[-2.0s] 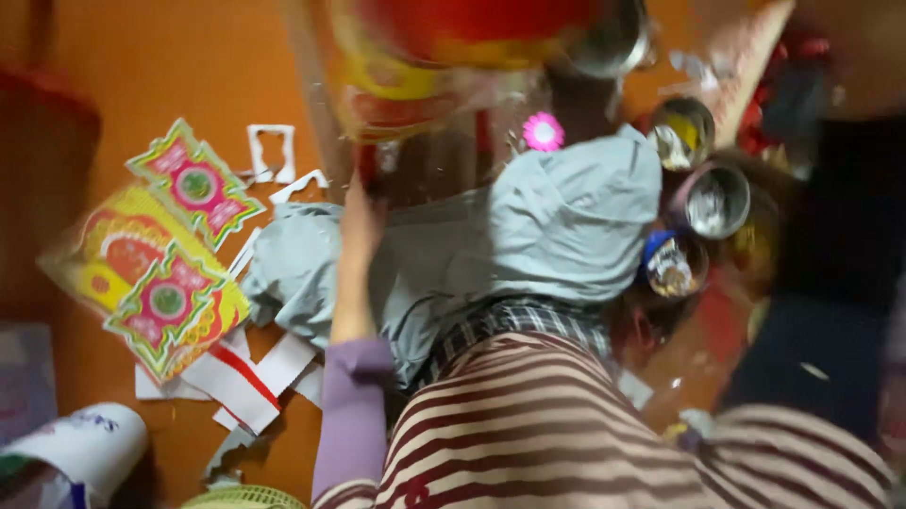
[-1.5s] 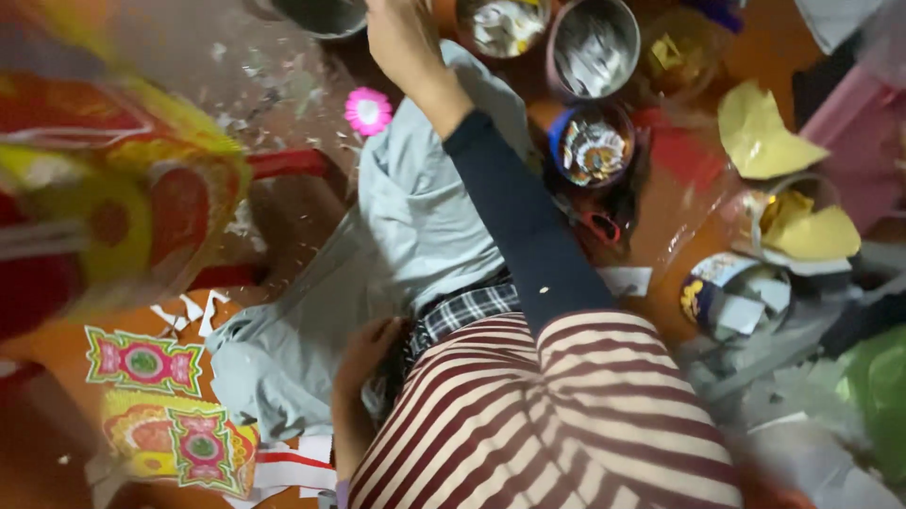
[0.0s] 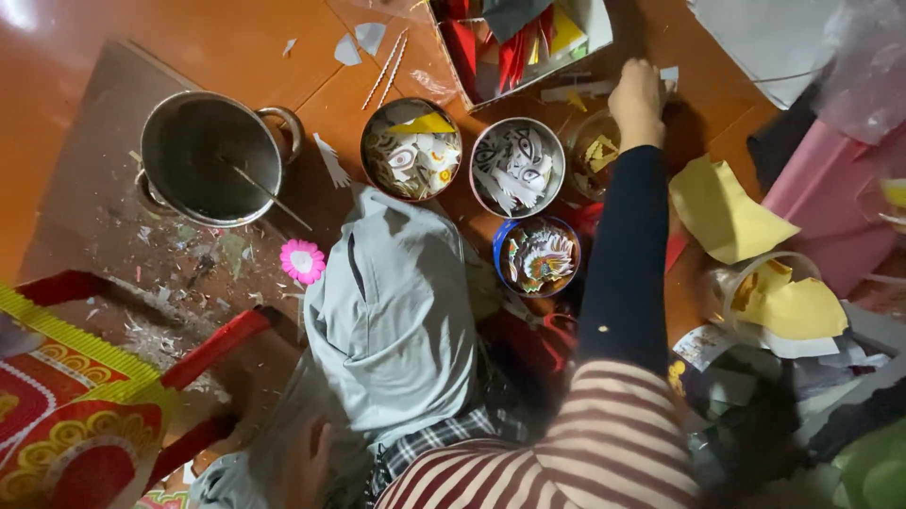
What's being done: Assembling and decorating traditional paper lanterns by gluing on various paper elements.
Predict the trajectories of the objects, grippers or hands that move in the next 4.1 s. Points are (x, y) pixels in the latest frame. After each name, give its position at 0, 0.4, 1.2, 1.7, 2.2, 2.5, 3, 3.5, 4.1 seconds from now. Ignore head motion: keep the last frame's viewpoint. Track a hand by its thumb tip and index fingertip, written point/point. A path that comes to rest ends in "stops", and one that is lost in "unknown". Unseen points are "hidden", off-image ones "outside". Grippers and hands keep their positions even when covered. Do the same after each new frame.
long blue serrated paper strip: (592, 91) (592, 91) (590, 88) (607, 70) outside outside (280, 319) outside outside
second blue and white paper strip: hidden hidden hidden hidden hidden (498, 2) (353, 194) (274, 337) (184, 499)
left hand: (328, 426)/(321, 418) (329, 427)/(323, 415) (322, 425)/(315, 412) (326, 422)/(320, 413) (326, 423)/(319, 412) (327, 419)/(321, 409) (330, 382)/(294, 354) (267, 458)/(235, 441) outside
right hand: (629, 86)/(626, 80) (656, 80)/(654, 76) (618, 84)/(616, 70) (645, 64)/(651, 56) outside outside (314, 332)/(285, 327) (287, 412)/(263, 409) (247, 295)/(245, 301)

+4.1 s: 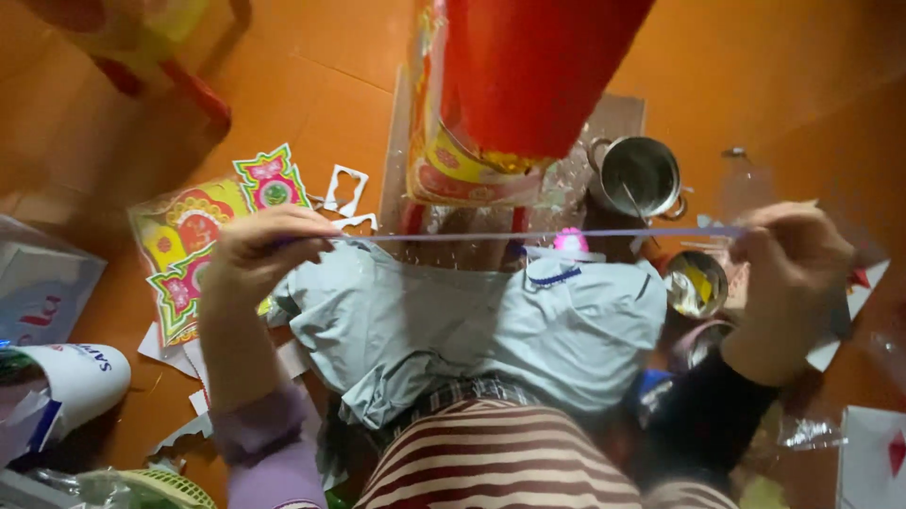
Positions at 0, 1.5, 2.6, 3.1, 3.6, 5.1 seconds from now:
long blue serrated paper strip: (527, 235) (540, 165) (395, 201) (390, 201) (340, 219) (458, 177)
left hand: (328, 249)/(336, 233) (286, 52)/(281, 31) (418, 87)/(424, 73) (362, 136)/(364, 114) (347, 111)/(347, 84) (361, 83)/(358, 53)
right hand: (750, 234)/(754, 235) (772, 116)/(792, 94) (523, 42)/(519, 26) (549, 61)/(509, 27) (597, 160)/(599, 158) (592, 123)/(592, 102)

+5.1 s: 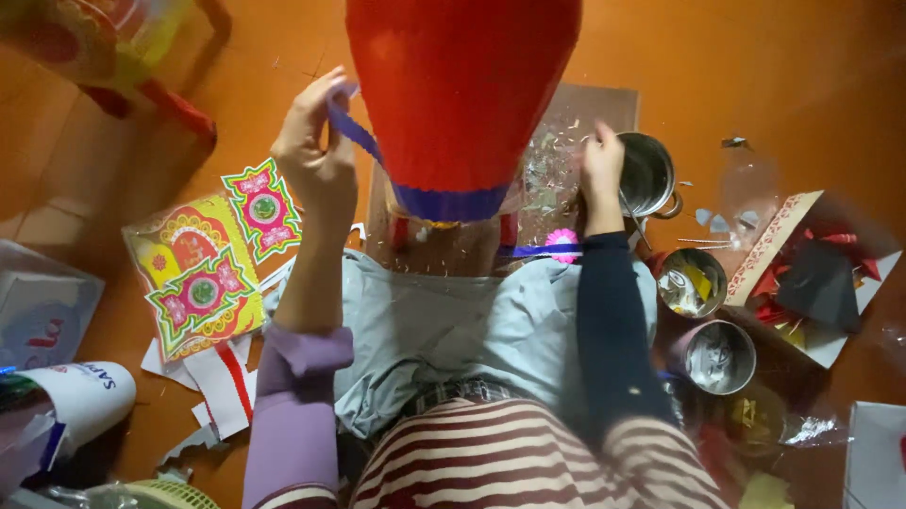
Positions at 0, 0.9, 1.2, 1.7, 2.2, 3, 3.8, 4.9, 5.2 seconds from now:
long blue serrated paper strip: (446, 205) (333, 211) (371, 208) (419, 180) (404, 179) hidden hidden (418, 204) (418, 204)
white paper fringe strip: (279, 274) (279, 274) (279, 274) (279, 274) (279, 274) (279, 274) hidden (463, 288) (586, 246)
left hand: (346, 109)/(343, 79) (330, 218)/(338, 203) (328, 95)/(323, 73) (372, 91)/(367, 50) (357, 71)/(384, 48) (317, 219)/(311, 208) (266, 285)/(268, 287) (386, 257)/(383, 250) (382, 280)/(368, 251)
right hand: (587, 145)/(587, 123) (380, 250)/(347, 231) (556, 174)/(545, 166) (566, 123)/(548, 100) (531, 120)/(517, 96) (563, 202)/(545, 196) (489, 321)/(483, 314) (473, 245)/(474, 233) (598, 195)/(600, 191)

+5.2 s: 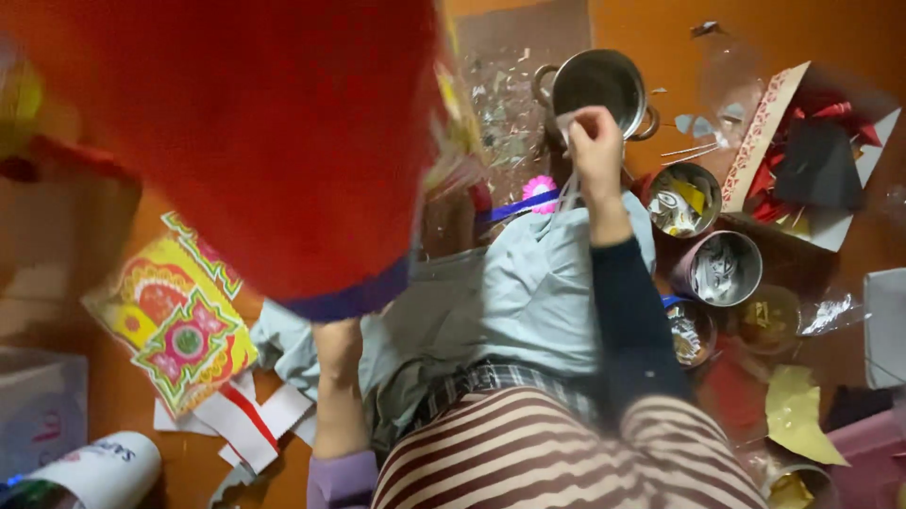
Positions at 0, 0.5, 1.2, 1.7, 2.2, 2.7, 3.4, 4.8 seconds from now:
white paper fringe strip: (569, 177) (555, 179) (523, 184) (456, 247) (466, 255) (463, 202) (459, 268) (306, 286)
white paper fringe strip: (393, 273) (378, 277) (441, 264) (433, 269) (395, 240) (339, 124) (385, 188) hidden
left hand: (365, 294)/(340, 267) (376, 292)/(377, 281) (422, 274)/(430, 267) (406, 295)/(418, 279) (361, 279)/(361, 254) (286, 224)/(246, 182) (290, 239)/(254, 190) (416, 337)/(404, 303)
right hand: (571, 124)/(572, 118) (557, 106)/(555, 104) (470, 239)/(463, 236) (447, 278)/(418, 279) (487, 278)/(461, 265) (482, 209)/(464, 165) (461, 159)/(472, 137) (533, 251)/(534, 247)

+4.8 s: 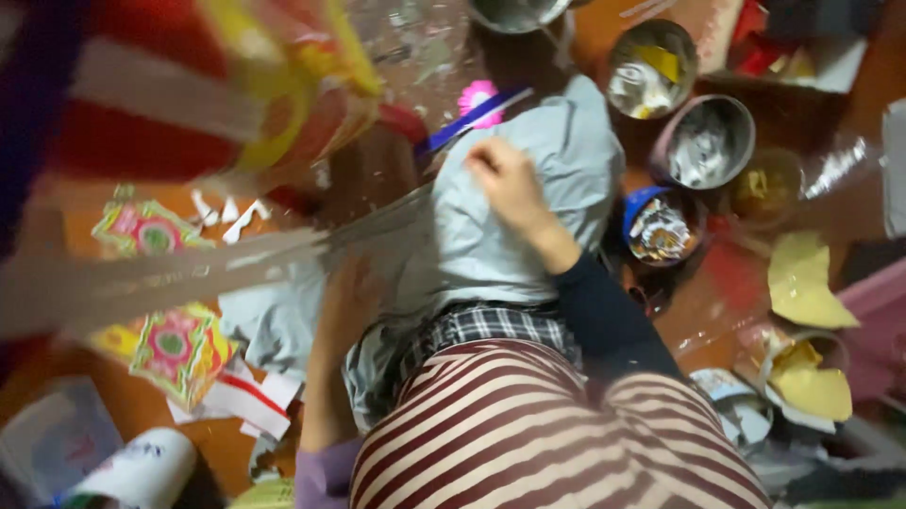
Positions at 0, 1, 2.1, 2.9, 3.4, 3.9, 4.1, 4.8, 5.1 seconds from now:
left hand: (380, 284)/(359, 252) (423, 267)/(417, 239) (423, 320)/(425, 317) (386, 288)/(385, 276) (370, 311)/(366, 315) (378, 307)/(374, 305) (384, 311)/(381, 308) (369, 300)/(368, 288) (379, 294)/(377, 281)
right hand: (473, 163)/(474, 158) (610, 86)/(614, 83) (631, 48)/(634, 50) (660, 172)/(676, 161) (651, 165)/(659, 165) (650, 226)/(650, 215) (638, 204)/(637, 191) (709, 169)/(722, 166) (716, 178)/(727, 169)

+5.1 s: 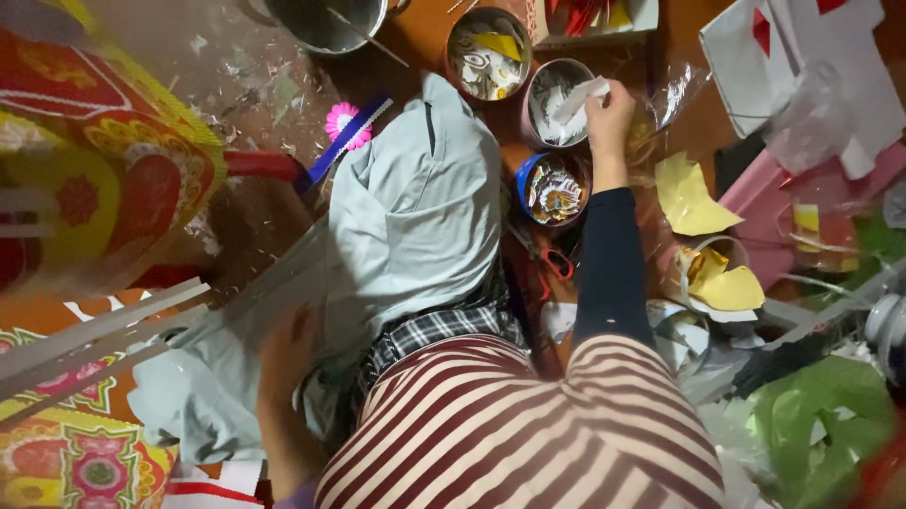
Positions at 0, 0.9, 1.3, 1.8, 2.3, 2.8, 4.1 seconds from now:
white feathered paper cutout: (578, 99) (436, 152) (311, 259) (178, 345) outside outside outside
left hand: (313, 317)/(307, 305) (368, 283)/(360, 251) (289, 300)/(260, 282) (188, 412)/(85, 419) unknown
right hand: (590, 91)/(597, 79) (448, 135)/(438, 108) (341, 261)/(286, 197) (67, 434)/(16, 455) unknown

